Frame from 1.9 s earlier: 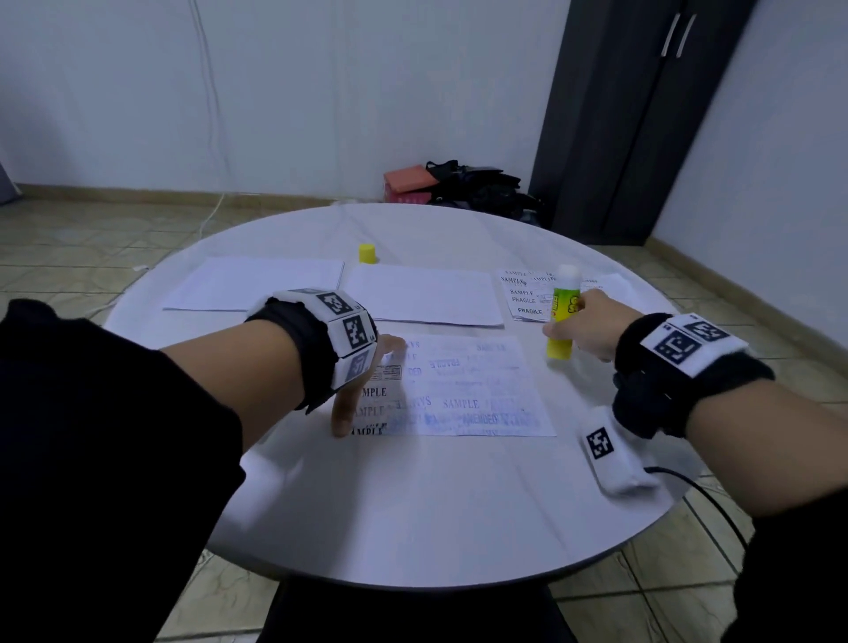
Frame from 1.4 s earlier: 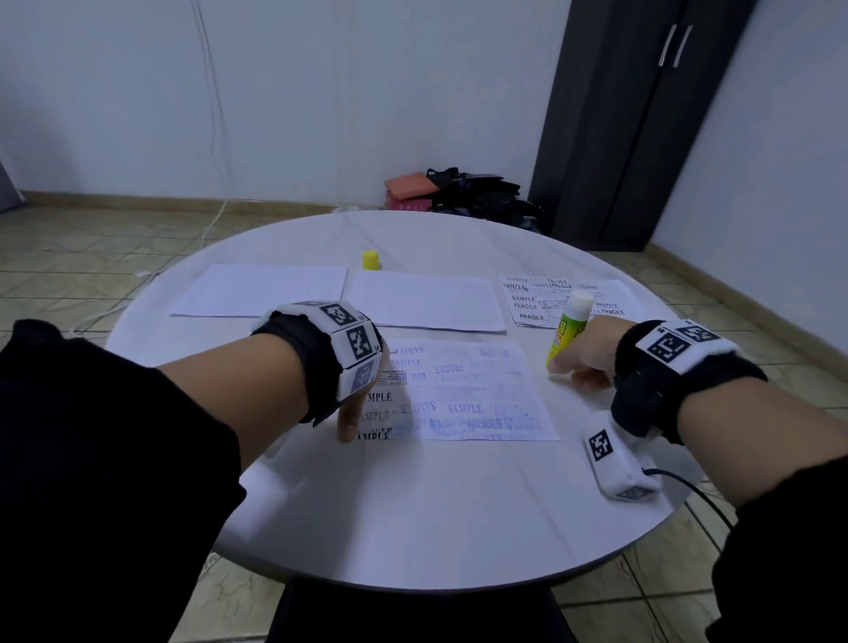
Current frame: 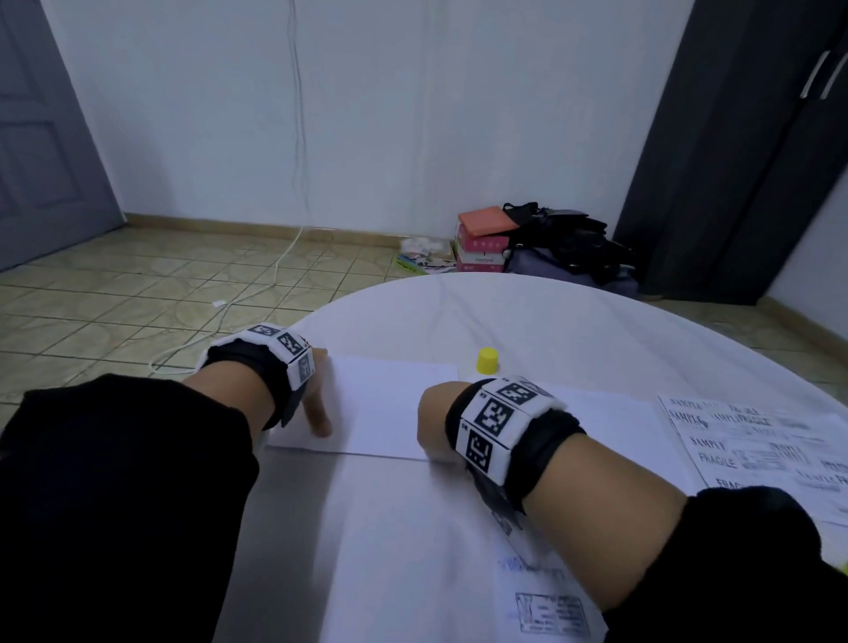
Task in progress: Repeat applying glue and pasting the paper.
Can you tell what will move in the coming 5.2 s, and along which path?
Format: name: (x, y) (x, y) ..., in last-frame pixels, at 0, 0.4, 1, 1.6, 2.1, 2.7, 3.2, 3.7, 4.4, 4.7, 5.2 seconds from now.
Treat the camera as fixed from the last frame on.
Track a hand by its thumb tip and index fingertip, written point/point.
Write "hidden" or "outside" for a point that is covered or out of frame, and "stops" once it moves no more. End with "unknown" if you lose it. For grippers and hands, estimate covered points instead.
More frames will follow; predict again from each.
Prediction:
blank white paper sheet: (371, 406) (363, 404) (350, 402) (364, 383) (399, 391) (668, 598) outside outside outside outside outside

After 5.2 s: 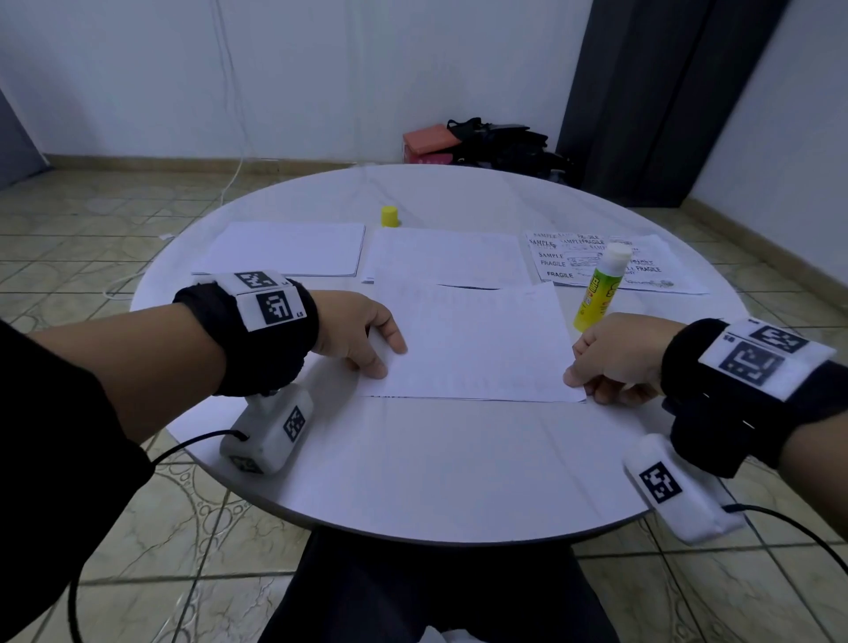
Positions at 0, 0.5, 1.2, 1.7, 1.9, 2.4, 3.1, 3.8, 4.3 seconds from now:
blank white paper sheet: (468, 339) (468, 343) (466, 343) (467, 343) (467, 344) (456, 347) (446, 348) (491, 351) (497, 353)
left hand: (386, 371)/(401, 347) (388, 372)/(403, 348) (386, 371)/(402, 348) (385, 370)/(401, 348) (385, 371)/(401, 348) (386, 375)/(386, 319) (385, 380)/(383, 317) (472, 374)/(454, 340) (486, 398)/(483, 312)
right hand: (569, 383)/(584, 380) (573, 387)/(586, 383) (574, 390)/(587, 383) (576, 390)/(590, 384) (577, 391)/(578, 380) (541, 369)/(531, 352) (469, 381)/(449, 311) (553, 394)/(513, 334) (555, 393)/(526, 346)

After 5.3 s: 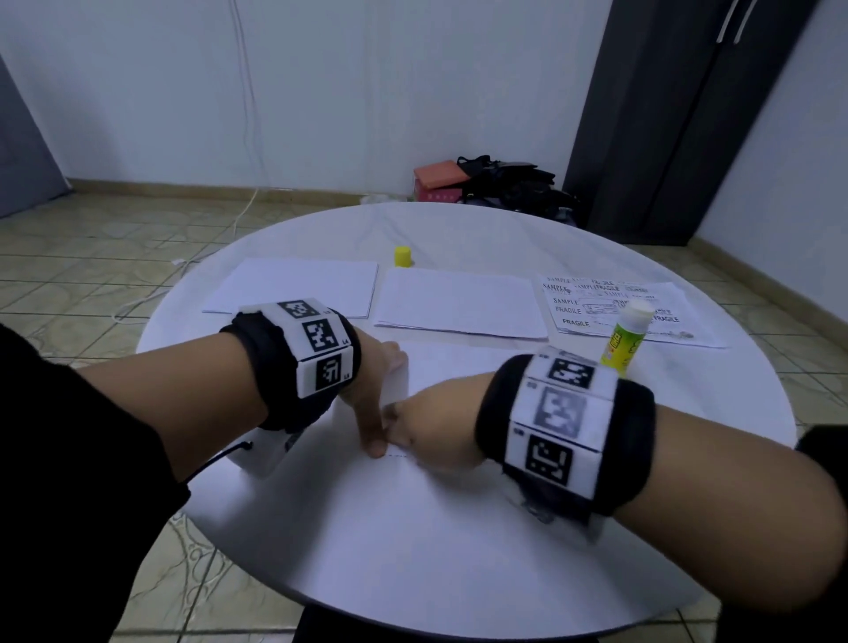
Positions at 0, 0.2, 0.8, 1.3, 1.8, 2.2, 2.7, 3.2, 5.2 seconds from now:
blank white paper sheet: (464, 365) (443, 441) (486, 403) (481, 402) (481, 402) (487, 403) (482, 409) (475, 382) (458, 294)
left hand: (376, 457)/(384, 378) (373, 459)/(394, 382) (380, 456)/(397, 360) (377, 456)/(393, 356) (375, 456)/(394, 357) (421, 432)/(399, 349) (407, 389)/(402, 325) (390, 380)/(419, 332) (402, 330)/(389, 297)

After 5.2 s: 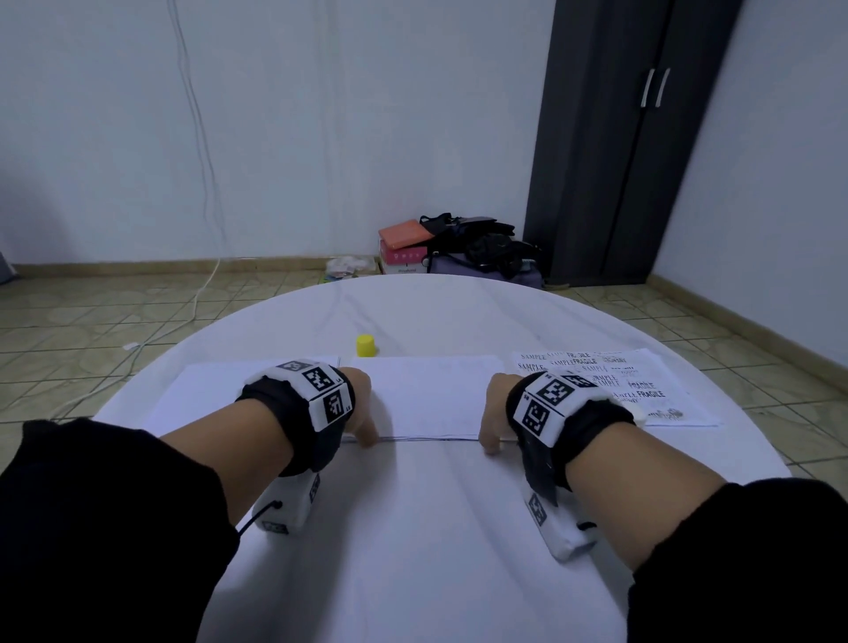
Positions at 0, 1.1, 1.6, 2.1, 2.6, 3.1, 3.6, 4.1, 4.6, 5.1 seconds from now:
blank white paper sheet: (427, 396) (367, 374) stops
left hand: (368, 440)/(353, 396) (546, 440)/(531, 394) unknown
right hand: (490, 437)/(499, 422) (687, 566)/(679, 568) unknown

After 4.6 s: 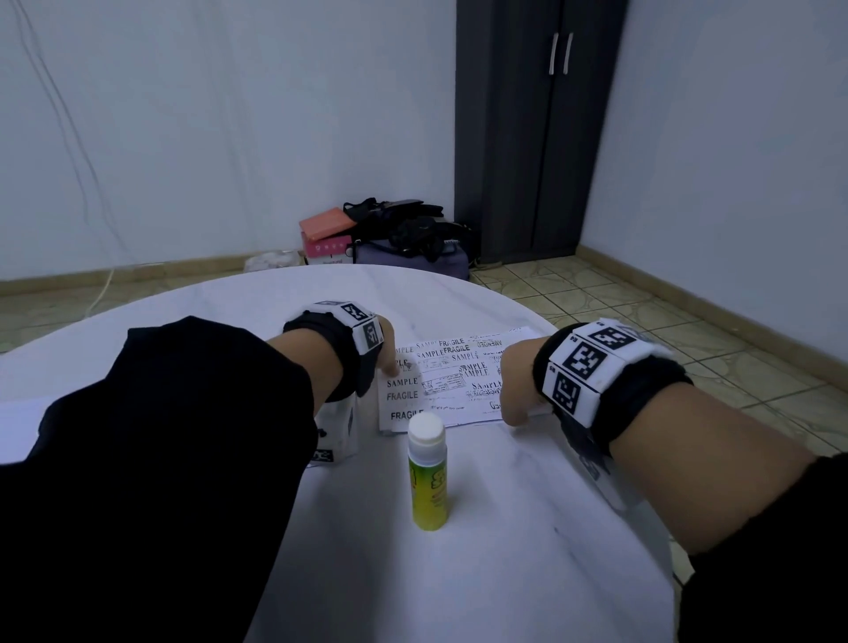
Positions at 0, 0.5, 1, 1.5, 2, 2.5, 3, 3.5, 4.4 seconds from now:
paper stamped FRAGILE and SAMPLE: (458, 379) (456, 378) (455, 378) (455, 378) (456, 378) (458, 375) (459, 368) (443, 358) (430, 361)
left hand: (399, 375)/(378, 371) (394, 369)/(385, 331) (393, 361)/(386, 342) (400, 339)/(381, 338) (396, 356)/(386, 358) (410, 362)/(394, 362) (421, 377)/(405, 308) (416, 391)/(427, 378) (415, 398)/(425, 380)
right hand: (516, 410)/(522, 397) (513, 411)/(518, 403) (510, 413)/(519, 400) (507, 417)/(518, 401) (509, 412)/(517, 398) (509, 411)/(517, 396) (510, 436)/(524, 410) (421, 410)/(454, 379) (520, 386)/(553, 393)

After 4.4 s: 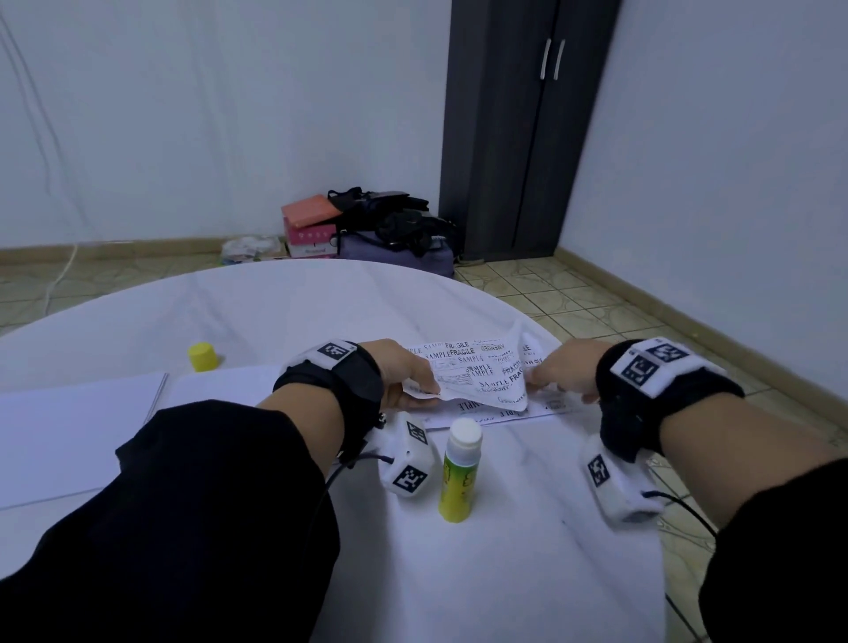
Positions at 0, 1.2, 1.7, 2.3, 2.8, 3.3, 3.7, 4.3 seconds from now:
yellow glue stick: (460, 471) (460, 471) (391, 463) (134, 499) (287, 467) (209, 479) (87, 595) outside
paper stamped FRAGILE and SAMPLE: (466, 371) (300, 561) (282, 587) (266, 586) stops
left hand: (429, 399)/(438, 382) outside/(185, 530) outside/(171, 613) outside/(176, 614) outside/(171, 612) outside/(141, 526) outside/(162, 548) outside/(177, 545)
right hand: (525, 389)/(555, 397) (458, 541)/(458, 458) (379, 494)/(398, 493) (118, 507)/(146, 498) (274, 472)/(296, 463) (194, 495)/(210, 499) (50, 632)/(107, 614) outside

